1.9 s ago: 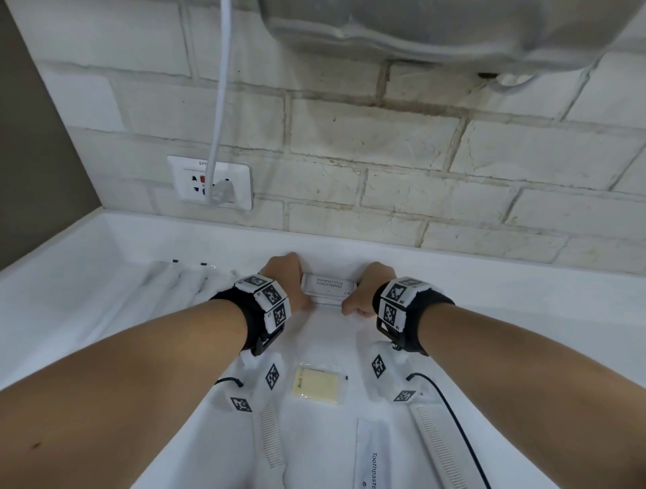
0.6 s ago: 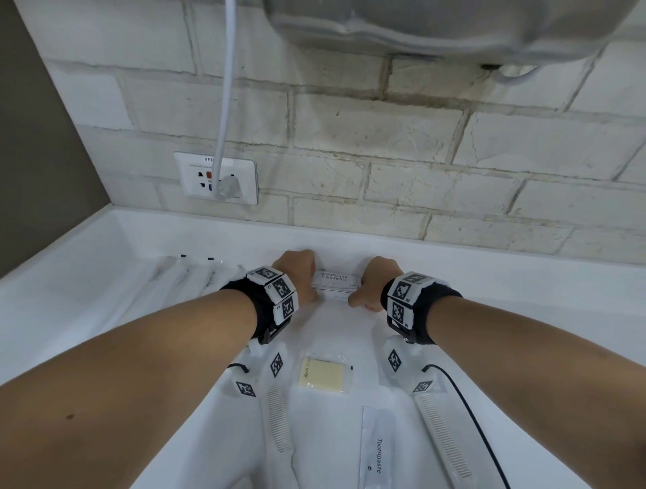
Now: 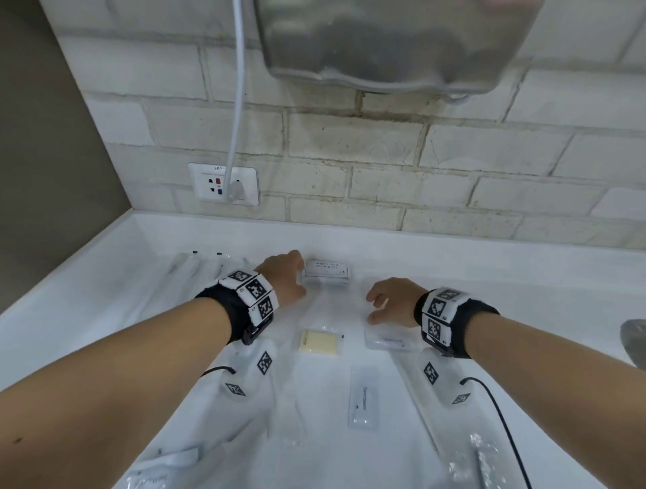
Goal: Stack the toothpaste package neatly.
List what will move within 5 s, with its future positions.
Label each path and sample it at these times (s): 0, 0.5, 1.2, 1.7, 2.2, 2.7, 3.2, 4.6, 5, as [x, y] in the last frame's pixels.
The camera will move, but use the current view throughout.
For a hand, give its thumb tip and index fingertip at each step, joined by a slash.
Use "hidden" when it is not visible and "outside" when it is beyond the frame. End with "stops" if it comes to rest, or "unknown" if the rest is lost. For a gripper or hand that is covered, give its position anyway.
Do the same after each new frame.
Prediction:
white toothpaste packets: [363, 397] [330, 434] outside [282, 434] [288, 434] [303, 476] outside [239, 481] [158, 453]
white toothpaste packet: [389, 341] [374, 387] outside [327, 451] [310, 464] hidden hidden hidden hidden
white toothpaste packet: hidden outside outside outside outside hidden hidden hidden [177, 417]
left hand: [301, 289]/[299, 269] [383, 437]/[373, 407] outside [279, 437]/[291, 435] [264, 444]/[272, 450] outside outside outside outside/[147, 469]
right hand: [367, 319]/[368, 300] [377, 415]/[377, 377] [336, 473]/outside [337, 425]/[344, 444] [320, 450]/[321, 456] outside outside outside outside/[122, 468]

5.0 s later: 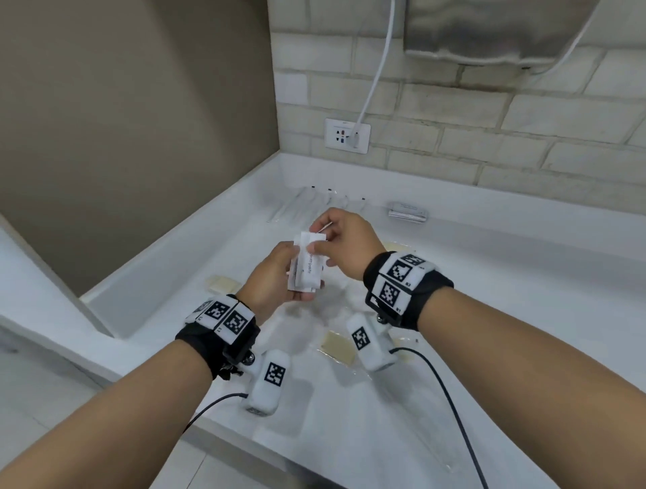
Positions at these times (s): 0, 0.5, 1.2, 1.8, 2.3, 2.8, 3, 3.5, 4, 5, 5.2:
white toothpaste packets: [308, 262] [235, 251] [221, 254] [244, 262] [267, 255] [263, 247] [270, 247] [320, 249] [376, 251] [424, 280] [424, 278]
white toothpaste packet: [290, 285] [290, 285] [243, 311] [255, 255] hidden hidden hidden hidden hidden hidden hidden
white toothpaste packet: [239, 314] [239, 314] [230, 321] [246, 271] hidden hidden hidden hidden hidden hidden hidden
left hand: [298, 247]/[313, 252] [234, 252]/[233, 221] [218, 255]/[212, 222] [241, 258]/[255, 250] [269, 254]/[276, 245] [272, 254]/[272, 239] [263, 258]/[278, 243] [316, 241]/[318, 243] [372, 257]/[371, 228] [410, 281]/[421, 283] [411, 279]/[421, 274]
right hand: [312, 246]/[314, 234] [295, 262]/[290, 257] [249, 310]/[243, 298] [255, 253]/[250, 246] [269, 241]/[289, 230] [264, 237]/[274, 215] [262, 246]/[274, 236] [313, 250]/[320, 243] [385, 271]/[387, 254] [443, 285]/[422, 273] [443, 282]/[424, 270]

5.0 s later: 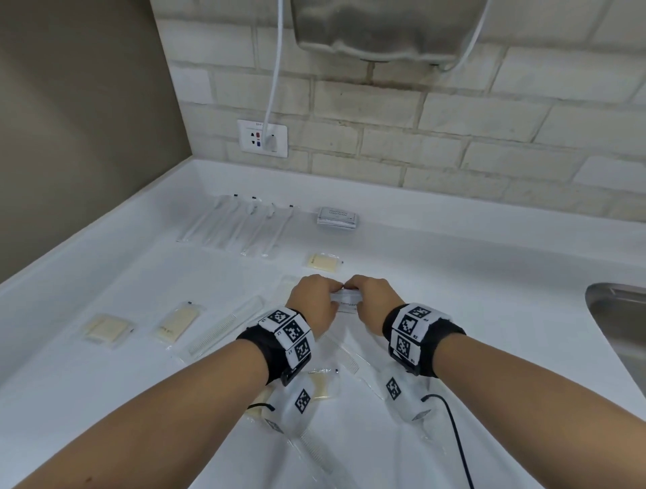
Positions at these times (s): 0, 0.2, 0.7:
left hand: [331, 300]/[344, 301] [331, 298]/[344, 291] [330, 296]/[339, 280]

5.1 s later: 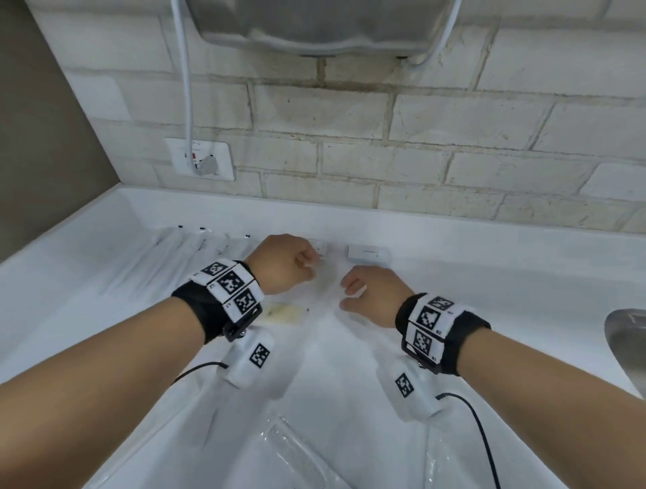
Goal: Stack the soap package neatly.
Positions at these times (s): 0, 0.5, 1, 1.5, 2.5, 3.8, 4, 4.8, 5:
wrapped yellow soap bars: [284, 315] [258, 353] [185, 425] [115, 470] outside outside outside outside [8, 410]
wrapped yellow soap bar: hidden outside outside [147, 439] hidden hidden hidden hidden hidden
wrapped yellow soap bar: hidden hidden hidden hidden outside outside outside outside [22, 443]
wrapped yellow soap bar: hidden outside outside outside hidden hidden outside outside [54, 432]
left hand: [316, 272]/[315, 260] [256, 373]/[256, 326] [194, 453]/[206, 392] [100, 453]/[134, 416] outside outside outside outside [11, 391]/[26, 375]
right hand: [340, 302]/[342, 288] outside outside [158, 428]/[143, 418] outside outside outside outside [62, 445]/[55, 424]

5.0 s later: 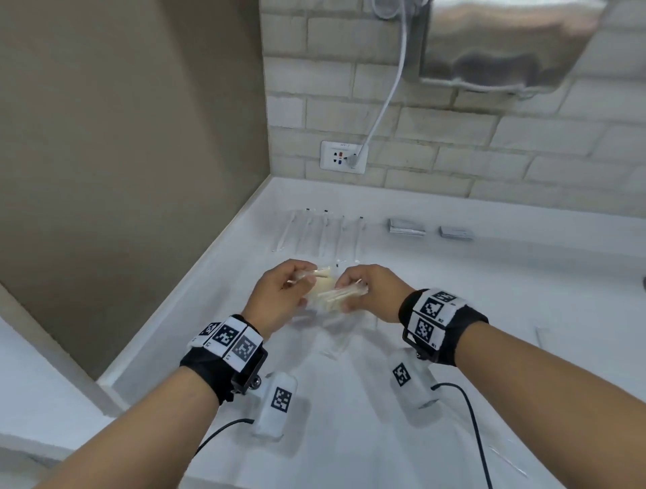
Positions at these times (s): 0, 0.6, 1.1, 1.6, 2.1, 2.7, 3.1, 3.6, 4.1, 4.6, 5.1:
wrapped yellow soap bars: [321, 282] [448, 271] [457, 290] [456, 293] [455, 289] [456, 293] [453, 293] [450, 291] [426, 266] [408, 248] [410, 248]
left hand: [310, 276]/[316, 269] [454, 279]/[435, 258] [443, 295]/[447, 278] [450, 295]/[447, 265] [451, 286]/[431, 259] [453, 291]/[448, 289] [442, 303]/[441, 289] [442, 304]/[438, 291] [418, 277]/[415, 262] [397, 253]/[405, 242] [396, 254]/[401, 244]
right hand: [342, 309]/[339, 296] [445, 287]/[456, 251] [474, 297]/[464, 284] [465, 300]/[448, 275] [466, 294]/[465, 271] [470, 297]/[454, 283] [462, 296]/[451, 283] [466, 308]/[457, 295] [436, 279]/[432, 269] [418, 258]/[415, 254] [421, 259]/[412, 250]

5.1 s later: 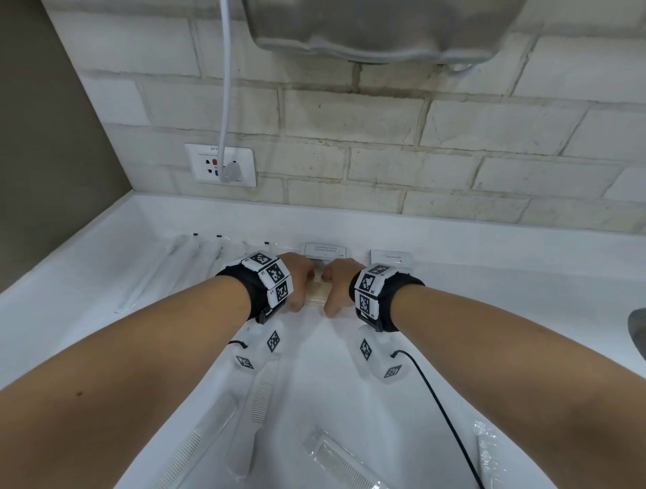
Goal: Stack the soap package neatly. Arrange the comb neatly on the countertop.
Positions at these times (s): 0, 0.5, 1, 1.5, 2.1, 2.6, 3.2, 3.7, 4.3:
white combs in clear wrappers: [254, 418] [254, 418] [265, 417] [276, 415] [187, 412] [209, 474] [301, 456] [353, 382] [338, 374]
white comb in clear wrapper: [349, 464] [349, 464] [349, 464] [339, 442] outside outside [366, 436] hidden hidden
white comb in clear wrapper: [194, 447] [194, 447] [194, 447] [194, 447] [194, 447] [212, 480] [293, 449] hidden hidden
white comb in clear wrapper: [489, 457] [489, 457] [489, 457] [489, 457] [489, 457] [489, 457] [489, 457] [489, 457] [448, 461]
left hand: [295, 307]/[309, 285] [290, 311]/[311, 267] [279, 407]/[264, 367] [261, 484]/[255, 431] outside/[160, 458] outside outside [380, 452]/[385, 447] [372, 426]/[365, 413]
right hand: [328, 313]/[327, 291] [332, 316]/[322, 272] [337, 438]/[349, 387] outside/[360, 474] outside outside [324, 461]/[334, 472] [466, 481]/outside outside

